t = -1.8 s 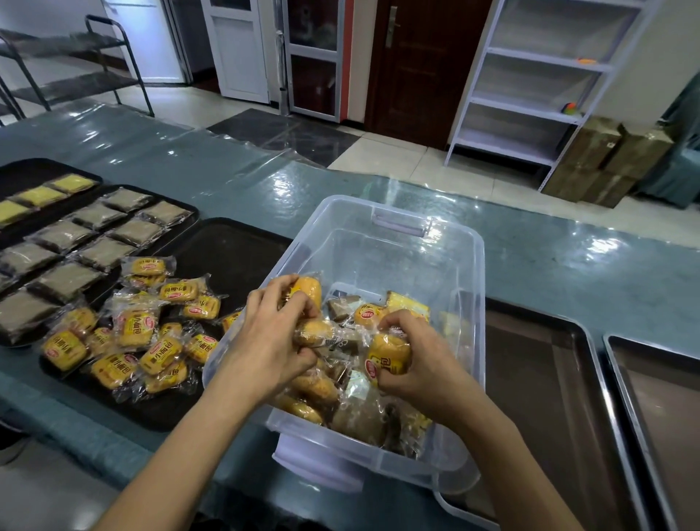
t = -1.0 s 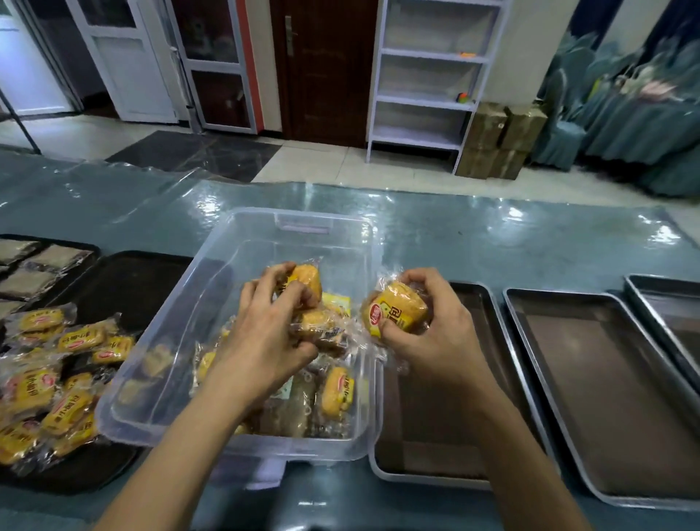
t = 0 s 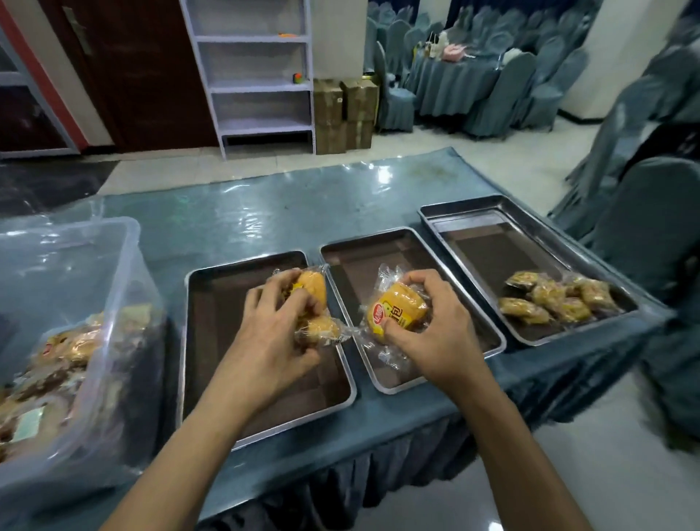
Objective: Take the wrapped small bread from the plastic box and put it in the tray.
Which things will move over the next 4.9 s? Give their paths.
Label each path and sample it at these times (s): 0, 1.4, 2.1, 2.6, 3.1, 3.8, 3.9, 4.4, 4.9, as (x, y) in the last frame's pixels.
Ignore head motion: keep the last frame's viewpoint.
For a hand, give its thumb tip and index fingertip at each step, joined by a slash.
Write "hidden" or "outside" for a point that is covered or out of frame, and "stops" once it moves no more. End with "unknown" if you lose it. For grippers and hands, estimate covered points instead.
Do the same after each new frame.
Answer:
bunch of wrapped yellow small breads: (315, 309) (532, 271) (532, 261) (518, 276) (521, 281) hidden hidden hidden hidden
bunch of wrapped yellow small breads: (397, 311) (619, 278) (621, 259) (599, 269) (599, 278) (609, 272) (609, 272) hidden hidden
left hand: (318, 357)/(323, 314) (532, 298)/(539, 273) (538, 283)/(535, 260) (525, 293)/(516, 273) (547, 294)/(523, 276) (503, 275)/(490, 263) (492, 279)/(478, 267) (423, 342)/(400, 328) outside
right hand: (389, 327)/(404, 290) (594, 293)/(616, 266) (596, 279)/(607, 254) (581, 287)/(580, 263) (570, 275)/(567, 263) (508, 261)/(496, 245) (495, 265)/(481, 249) (415, 321)/(394, 308) (284, 485)/(245, 480)

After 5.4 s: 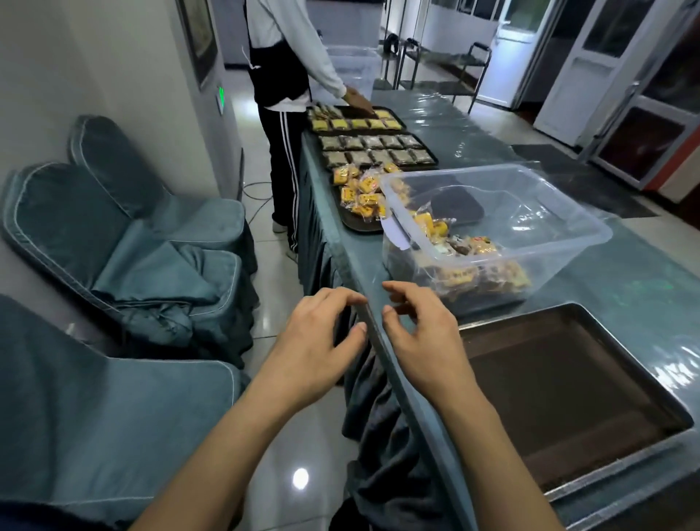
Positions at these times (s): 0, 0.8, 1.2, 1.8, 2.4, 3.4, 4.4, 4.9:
pair of wrapped yellow small breads: hidden hidden hidden hidden (425, 213) (423, 233) (441, 208) (442, 205)
pair of wrapped yellow small breads: hidden hidden hidden (456, 271) (456, 271) (456, 271) (457, 270) (472, 263)
left hand: (362, 320)/(366, 299) (399, 206)/(402, 194) (420, 194)/(425, 184) (442, 190)/(455, 176) (421, 222)/(444, 215) (409, 235)/(430, 234) (432, 220)/(454, 208) (434, 216)/(455, 204)
right hand: (387, 306)/(385, 282) (416, 203)/(414, 189) (443, 197)/(442, 184) (479, 193)/(483, 183) (486, 202)/(492, 194) (496, 207)/(504, 202) (462, 249)/(463, 243) (489, 238)/(486, 238)

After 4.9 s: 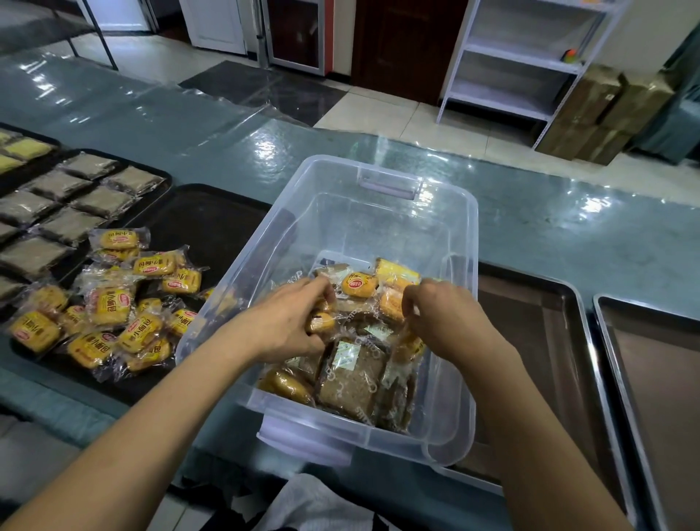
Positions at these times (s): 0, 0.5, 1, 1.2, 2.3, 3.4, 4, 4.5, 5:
pair of wrapped yellow small breads: (320, 315) (320, 316) (322, 310) (318, 309) (321, 292) (594, 367) outside outside outside
pair of wrapped yellow small breads: (409, 346) (403, 326) (396, 312) (394, 313) (393, 291) (697, 395) outside outside outside
left hand: (326, 343)/(338, 301) (327, 341)/(337, 299) (327, 337)/(336, 295) (325, 337)/(333, 296) (330, 320)/(336, 269) (578, 403)/(617, 346) outside outside outside
right hand: (412, 309)/(404, 308) (407, 326)/(392, 298) (399, 321)/(383, 276) (397, 326)/(385, 275) (385, 313)/(391, 262) (640, 401)/(686, 348) outside outside outside

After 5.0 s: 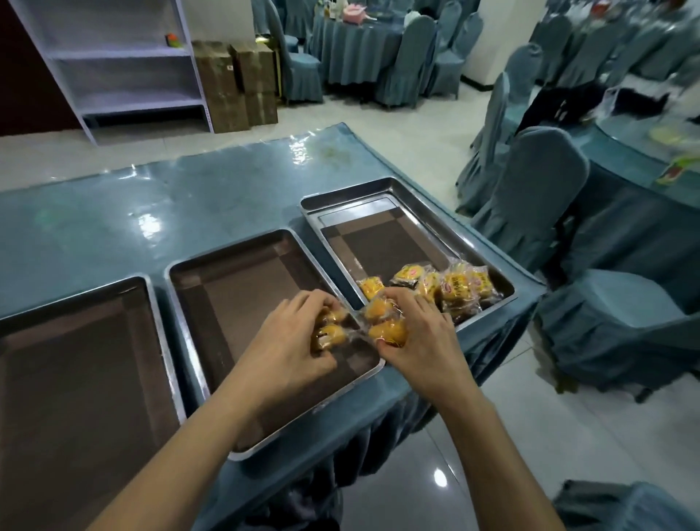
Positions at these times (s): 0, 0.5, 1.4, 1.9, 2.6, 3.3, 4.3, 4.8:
pair of wrapped yellow small breads: (330, 327) (382, 282) (423, 265) (424, 268) (425, 270) hidden hidden hidden
pair of wrapped yellow small breads: (384, 321) (423, 268) (466, 227) (465, 236) (457, 229) (469, 235) hidden hidden
left hand: (339, 356)/(342, 311) (388, 302)/(391, 263) (430, 281)/(425, 252) (423, 273)/(419, 246) (430, 266)/(411, 253) (339, 325)/(317, 313) outside unknown
right hand: (373, 340)/(381, 297) (413, 287)/(418, 251) (446, 252)/(446, 228) (446, 248)/(452, 228) (433, 243)/(425, 233) (339, 303)/(319, 296) outside unknown

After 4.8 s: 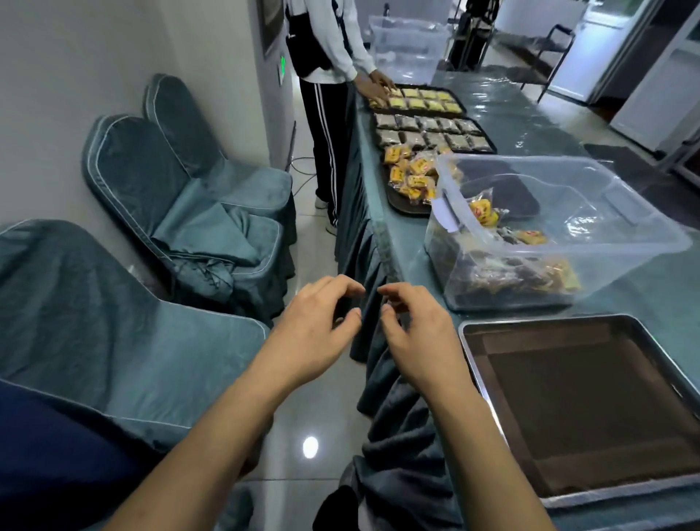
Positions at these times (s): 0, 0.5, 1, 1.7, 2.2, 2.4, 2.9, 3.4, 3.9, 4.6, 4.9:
handful of wrapped yellow small breads: hidden (481, 214) (481, 214) (481, 214) (481, 214) (481, 214) (488, 213) (491, 223) (489, 234) stops
wrapped yellow small bread with red logo: (530, 237) (530, 237) (530, 237) (530, 237) (530, 237) (530, 237) (530, 237) (530, 237) (530, 237) (531, 234) (544, 231)
left hand: (357, 309)/(363, 292) (407, 226)/(414, 216) (464, 198)/(471, 189) (507, 181)/(521, 174) (463, 204)/(480, 206) (455, 203)/(470, 217) (479, 201)/(485, 198) (474, 213)/(499, 206) (469, 213)/(505, 208) (476, 214)/(502, 210) (480, 212)/(505, 204)
right hand: (385, 309)/(379, 292) (431, 227)/(426, 214) (485, 204)/(482, 192) (539, 185)/(541, 175) (534, 188)/(539, 183) (535, 199)/(539, 196) (537, 206)/(542, 200) (534, 208)/(540, 202) (544, 208)/(550, 204) (525, 229)/(543, 232) (542, 224)/(561, 230)

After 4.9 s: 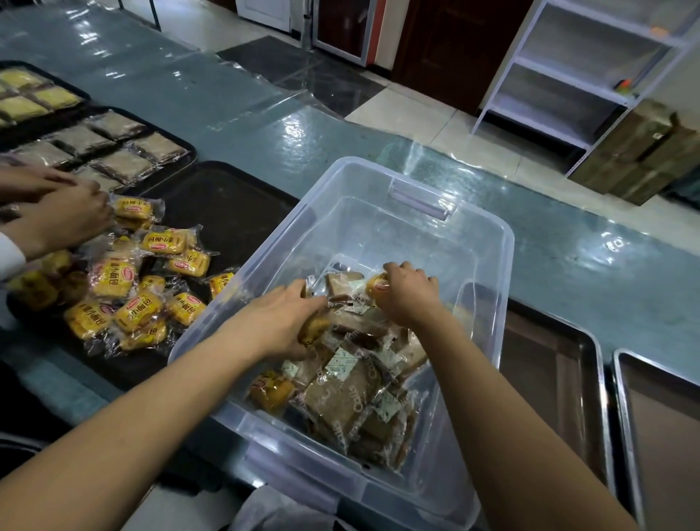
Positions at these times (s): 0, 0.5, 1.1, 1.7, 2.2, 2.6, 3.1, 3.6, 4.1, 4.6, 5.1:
handful of wrapped yellow small breads: (314, 325) (316, 323) (316, 317) (318, 303) (342, 286) (394, 280) (522, 345) (677, 487) outside outside outside
wrapped yellow small bread with red logo: (378, 288) (411, 314) (408, 322) (406, 314) (425, 304) (493, 306) (666, 417) outside outside outside outside
left hand: (312, 355)/(328, 311) (312, 352)/(332, 304) (312, 346)/(334, 297) (316, 335)/(334, 282) (340, 324)/(361, 267) (399, 329)/(428, 269) (559, 421)/(614, 365) outside outside outside outside
right hand: (375, 287)/(390, 272) (420, 313)/(426, 300) (421, 319)/(414, 302) (413, 318)/(410, 291) (423, 323)/(432, 283) (486, 335)/(510, 286) (642, 440)/outside outside outside outside outside

